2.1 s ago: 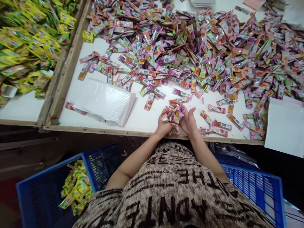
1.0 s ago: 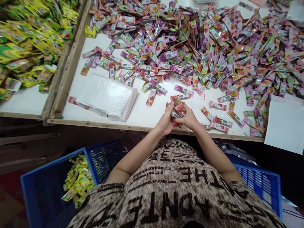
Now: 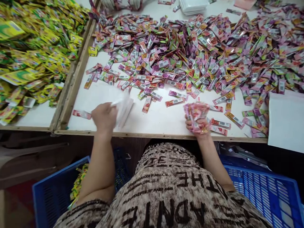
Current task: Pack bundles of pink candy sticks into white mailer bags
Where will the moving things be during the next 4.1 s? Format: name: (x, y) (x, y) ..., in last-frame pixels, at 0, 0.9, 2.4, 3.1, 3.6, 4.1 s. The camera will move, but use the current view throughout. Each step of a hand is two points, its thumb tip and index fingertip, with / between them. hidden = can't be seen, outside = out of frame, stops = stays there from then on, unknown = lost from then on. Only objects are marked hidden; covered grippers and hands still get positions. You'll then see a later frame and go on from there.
bundle of pink candy sticks: (198, 117) (185, 114) (182, 111) (181, 109) (181, 107) hidden
white bubble mailer bag: (119, 109) (164, 101) (181, 85) (179, 86) (179, 85) (182, 90)
left hand: (121, 107)/(122, 105) (179, 107)/(182, 107) (183, 108)/(176, 103) (178, 106)/(179, 104) (178, 106)/(180, 100) (180, 119)/(178, 104)
right hand: (196, 119)/(186, 115) (189, 119)/(185, 109) (179, 109)/(187, 107) stops

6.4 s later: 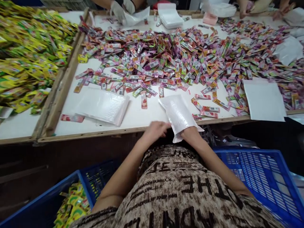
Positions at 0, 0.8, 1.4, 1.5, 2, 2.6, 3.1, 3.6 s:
white bubble mailer bag: (179, 115) (182, 113) (181, 115) (180, 117) (177, 110) (172, 109) (175, 112) outside
thin white adhesive liner strip: hidden hidden (215, 135) (228, 136) hidden hidden hidden hidden
left hand: (173, 123)/(173, 124) (174, 130)/(179, 122) (171, 131)/(178, 129) (172, 132)/(178, 128) (169, 123)/(168, 124) (164, 112)/(159, 115) (166, 110)/(167, 113) (166, 116)/(164, 117)
right hand: (180, 126)/(177, 122) (177, 138)/(173, 138) (224, 138)/(228, 140) (233, 138)/(233, 141) (193, 120)/(185, 119) (181, 115)/(184, 118) (182, 111)/(179, 116) outside/(292, 54)

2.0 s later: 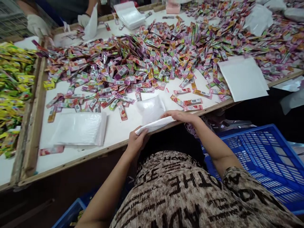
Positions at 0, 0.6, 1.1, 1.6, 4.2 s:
white bubble mailer bag: (152, 114) (153, 116) (152, 119) (262, 10) (259, 20)
left hand: (148, 129)/(149, 130) (142, 118)/(138, 122) (139, 118)/(145, 119) (146, 122)/(146, 123) (151, 111)/(148, 104)
right hand: (167, 121)/(163, 121) (162, 116)/(166, 118) (156, 114)/(157, 118) (272, 11)/(252, 23) (161, 84)/(162, 80)

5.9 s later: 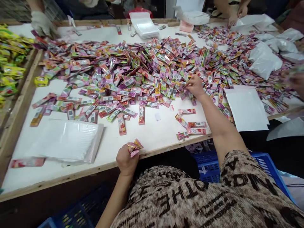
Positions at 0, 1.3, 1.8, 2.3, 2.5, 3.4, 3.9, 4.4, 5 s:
bundle of pink candy sticks: (135, 148) (133, 147) (152, 140) (114, 144) (116, 148) (115, 149) (117, 148) stops
left hand: (133, 149)/(133, 149) (136, 145)/(135, 146) (166, 148)/(162, 133) (125, 142)/(113, 135) (123, 145)/(110, 139) stops
right hand: (186, 84)/(187, 84) (195, 127)/(198, 127) (149, 135)/(146, 133) (181, 131)/(181, 133) (172, 101)/(168, 99) (169, 77)/(174, 78) (176, 84)/(179, 82) (167, 104)/(169, 101) (161, 119)/(163, 117)

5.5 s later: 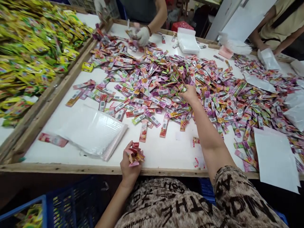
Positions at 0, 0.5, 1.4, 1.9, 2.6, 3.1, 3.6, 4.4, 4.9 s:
bundle of pink candy sticks: (135, 155) (135, 154) (151, 156) (106, 160) (111, 159) (115, 158) (114, 158) (166, 154) (167, 152)
left hand: (141, 152)/(131, 142) (146, 152)/(138, 142) (165, 167)/(163, 156) (118, 153)/(104, 150) (120, 153)/(106, 149) (121, 155)/(109, 150) (119, 155)/(106, 150) (178, 167)/(167, 149) (177, 162)/(176, 154)
right hand: (178, 95)/(181, 91) (188, 116)/(189, 115) (152, 157)/(151, 144) (165, 103)/(165, 101) (147, 97)/(148, 92) (146, 92)/(150, 89) (127, 104)/(129, 103) unknown

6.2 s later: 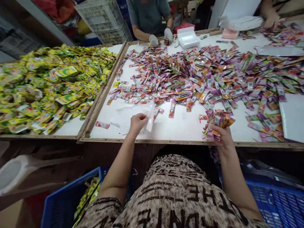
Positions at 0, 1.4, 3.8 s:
bundle of pink candy sticks: (218, 124) (192, 124) hidden
white bubble mailer bag: (145, 118) (176, 112) (187, 129)
left hand: (149, 119)/(150, 119) (188, 120)/(190, 120) (190, 155)/(189, 141)
right hand: (209, 124)/(211, 120) (193, 124)/(195, 120) (184, 138)/(183, 134)

